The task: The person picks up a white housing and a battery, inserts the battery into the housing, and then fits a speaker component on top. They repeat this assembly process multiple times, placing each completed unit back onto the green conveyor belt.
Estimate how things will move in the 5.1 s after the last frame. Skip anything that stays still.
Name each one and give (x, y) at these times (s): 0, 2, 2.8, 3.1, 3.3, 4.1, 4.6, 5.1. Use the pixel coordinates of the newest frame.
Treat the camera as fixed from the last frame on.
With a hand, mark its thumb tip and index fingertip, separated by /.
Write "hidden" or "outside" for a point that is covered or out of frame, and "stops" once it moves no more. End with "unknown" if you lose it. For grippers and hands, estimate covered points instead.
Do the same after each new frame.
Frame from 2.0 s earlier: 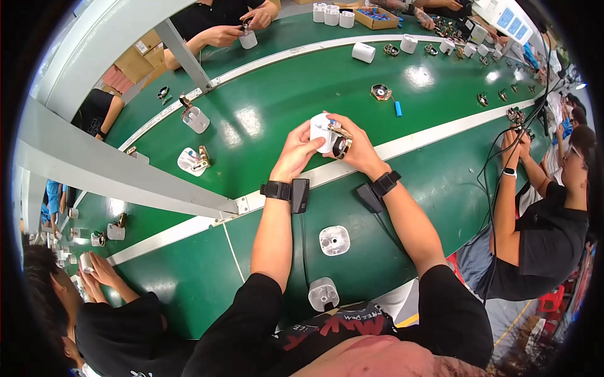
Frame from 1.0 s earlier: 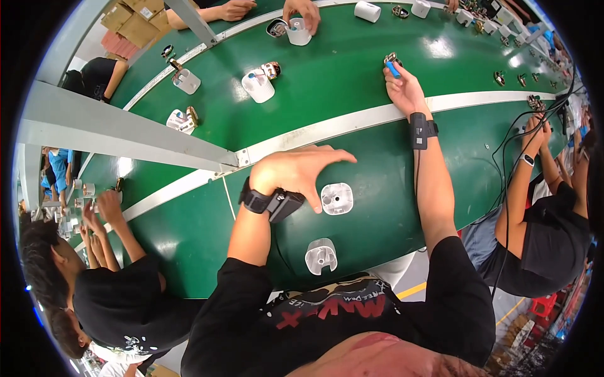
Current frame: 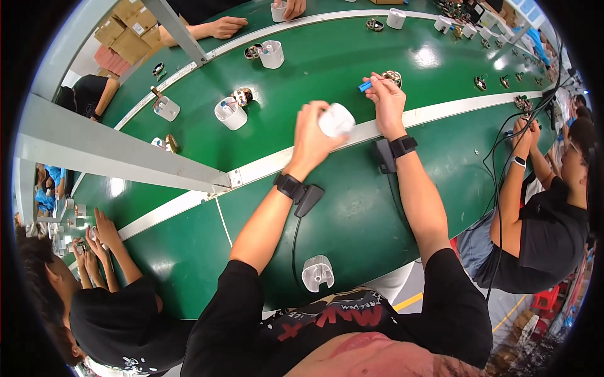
white plastic housing: (336, 121) (344, 92) (312, 86) (314, 88) stops
white plastic housing: (317, 273) (317, 273) (317, 273) (317, 273) (317, 273) (369, 108) (373, 99) (374, 100)
speaker component with blue battery: (391, 80) (381, 66) (338, 82) stops
speaker component with blue battery: (480, 83) (480, 83) (480, 83) (454, 66) (458, 76) (463, 98) (468, 100) (457, 105)
left hand: (346, 141)/(332, 109) (353, 102)/(333, 79) (323, 88)/(282, 79) (357, 82)/(331, 58) (391, 202)/(418, 144) (394, 126)/(383, 100) (390, 109)/(380, 86) (387, 114)/(381, 86)
right hand: (373, 78)/(369, 75) (345, 111)/(346, 80) (448, 78)/(454, 70) (442, 78)/(446, 74) (430, 75)/(432, 76) (395, 84)/(393, 78) (405, 85)/(409, 77) (402, 89)/(407, 82)

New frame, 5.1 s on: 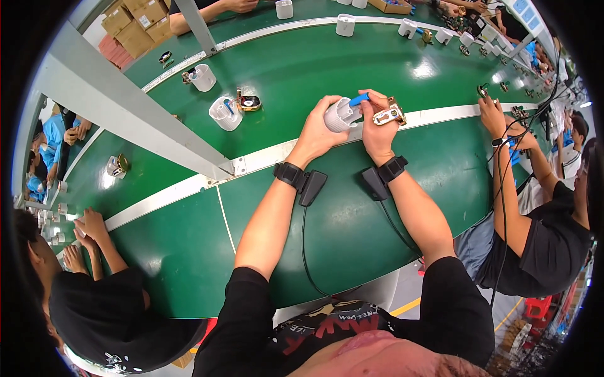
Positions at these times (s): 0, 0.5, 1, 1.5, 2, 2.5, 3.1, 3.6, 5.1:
white plastic housing: (341, 115) (345, 113) (350, 111) (353, 104) (364, 108) (375, 112) (287, 100) (230, 112) (230, 112)
white plastic housing: (345, 25) (345, 25) (345, 25) (345, 25) (345, 25) (345, 25) (345, 25) (304, 33) (336, 106)
speaker component with blue battery: (390, 114) (397, 110) (393, 104) (349, 88) (360, 90) (372, 86) (277, 85) (225, 110) (225, 110)
left hand: (346, 130)/(340, 100) (347, 131)/(345, 100) (350, 131)/(351, 101) (351, 120)/(347, 102) (357, 127)/(354, 111) (364, 129)/(358, 110) (299, 114)/(269, 102) (293, 113)/(253, 107) (349, 120)/(324, 88)
right hand: (361, 102)/(367, 94) (360, 102)/(366, 97) (356, 108)/(359, 98) (342, 129)/(345, 92) (349, 129)/(353, 99) (357, 131)/(360, 104) (358, 114)/(357, 100) (309, 43)/(313, 27) (347, 123)/(352, 108)

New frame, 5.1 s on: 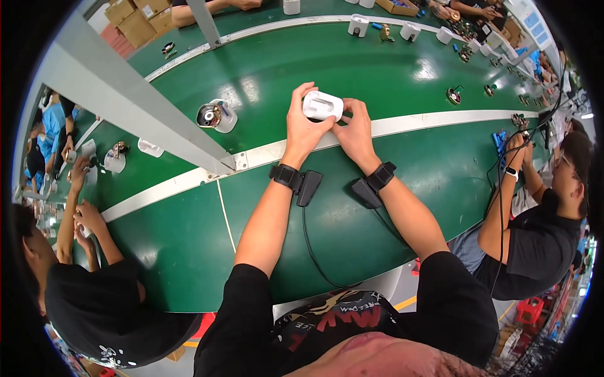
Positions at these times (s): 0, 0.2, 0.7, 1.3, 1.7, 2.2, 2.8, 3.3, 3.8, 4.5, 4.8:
white plastic housing: (322, 107) (328, 108) (329, 107) (328, 105) (343, 110) (336, 109) (339, 123) (341, 118) (339, 120) (334, 118) (330, 110)
speaker component with blue battery: (454, 95) (454, 95) (454, 95) (454, 95) (454, 95) (447, 87) (390, 107) (394, 118) (382, 116) (365, 116) (363, 110)
left hand: (334, 117)/(312, 84) (335, 119)/(322, 93) (335, 118)/(326, 92) (328, 116)/(312, 84) (335, 132)/(332, 99) (339, 131)/(337, 100) (342, 139)/(342, 107) (339, 137)/(340, 104) (340, 137)/(341, 104) (339, 134)/(336, 102) (336, 126)/(330, 96)
right hand: (332, 120)/(338, 105) (334, 121)/(342, 99) (332, 121)/(337, 99) (402, 95)/(403, 84) (458, 103)/(458, 92) (450, 96)/(454, 100) (368, 102)/(368, 93) (363, 111)/(368, 101) (353, 117)/(356, 102) (333, 145)/(341, 105) (334, 138)/(343, 103)

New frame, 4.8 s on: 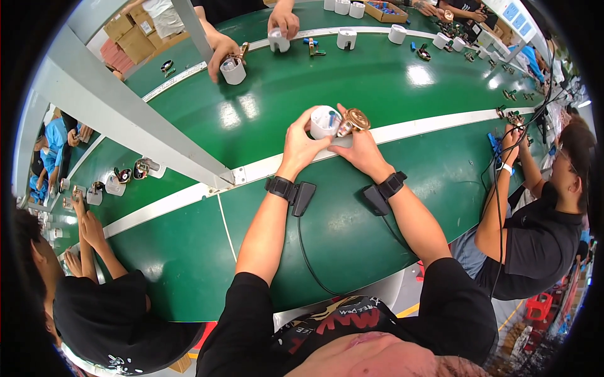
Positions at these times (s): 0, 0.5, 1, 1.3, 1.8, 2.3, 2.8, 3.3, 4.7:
white plastic housing: (324, 123) (278, 116) (270, 115) (258, 118) (226, 137) stops
white plastic housing: (346, 39) (346, 39) (346, 39) (346, 39) (320, 40) (289, 116) (335, 134) (342, 127) (350, 119)
speaker component with blue battery: (354, 121) (297, 112) (288, 115) (275, 115) (237, 133) stops
left hand: (332, 138)/(324, 109) (294, 124)/(263, 102) (287, 132)/(259, 105) (279, 129)/(252, 110) (290, 128)/(270, 111) (327, 128)/(319, 116) (342, 130)/(330, 113) (329, 120)/(329, 113) (331, 125)/(331, 106)
right hand: (330, 149)/(336, 115) (337, 141)/(337, 130) (336, 142)/(334, 134) (340, 124)/(338, 119) (331, 48)/(335, 35) (340, 118)/(345, 115) (346, 136)/(352, 125) (341, 139)/(345, 130) (341, 140)/(343, 139)

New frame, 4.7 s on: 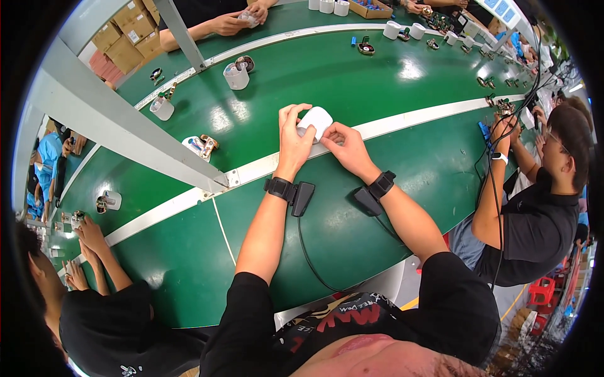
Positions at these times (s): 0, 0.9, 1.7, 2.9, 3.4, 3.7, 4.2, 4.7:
white plastic housing: (315, 123) (323, 121) (329, 118) (329, 106) (299, 121) (298, 120) (313, 120) (319, 120)
speaker component with blue battery: hidden hidden (443, 82) (434, 81) (390, 100) (352, 102) (363, 101) (368, 101)
left hand: (311, 126)/(309, 108) (318, 124)/(317, 110) (330, 127)/(316, 105) (326, 129)/(314, 106) (321, 126)/(307, 105) (323, 127)/(307, 103) (328, 136)/(313, 102) (321, 137)/(315, 104)
right hand: (322, 141)/(324, 139) (326, 139)/(327, 137) (328, 138)/(330, 136) (434, 87)/(438, 93) (399, 105)/(391, 103) (365, 99)/(352, 94) (337, 108)/(339, 99) (337, 110)/(338, 102)

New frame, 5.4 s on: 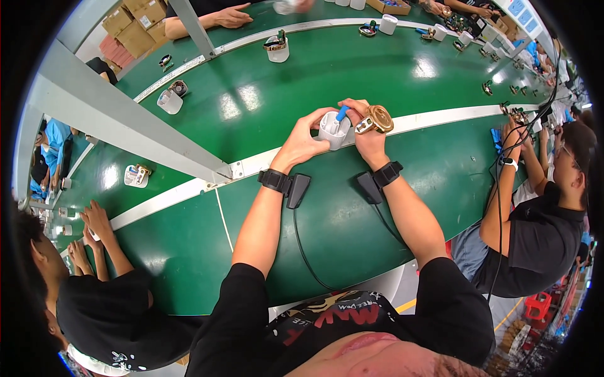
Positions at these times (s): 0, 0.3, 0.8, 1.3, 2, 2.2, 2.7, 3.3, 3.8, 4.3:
white plastic housing: (333, 129) (330, 130) (321, 128) (316, 121) (278, 98) stops
speaker component with blue battery: (377, 120) (364, 114) (354, 118) (350, 115) (253, 91) stops
left hand: (329, 142)/(337, 112) (326, 140)/(335, 111) (321, 139)/(333, 113) (332, 134)/(326, 106) (285, 111)/(252, 100) (291, 112)/(274, 103) (328, 128)/(327, 121) (324, 124)/(321, 119) stops
right hand: (345, 111)/(342, 103) (341, 119)/(335, 113) (330, 146)/(329, 115) (329, 138)/(332, 109) (334, 129)/(332, 121) (334, 128)/(333, 121) (331, 129)/(330, 125) stops

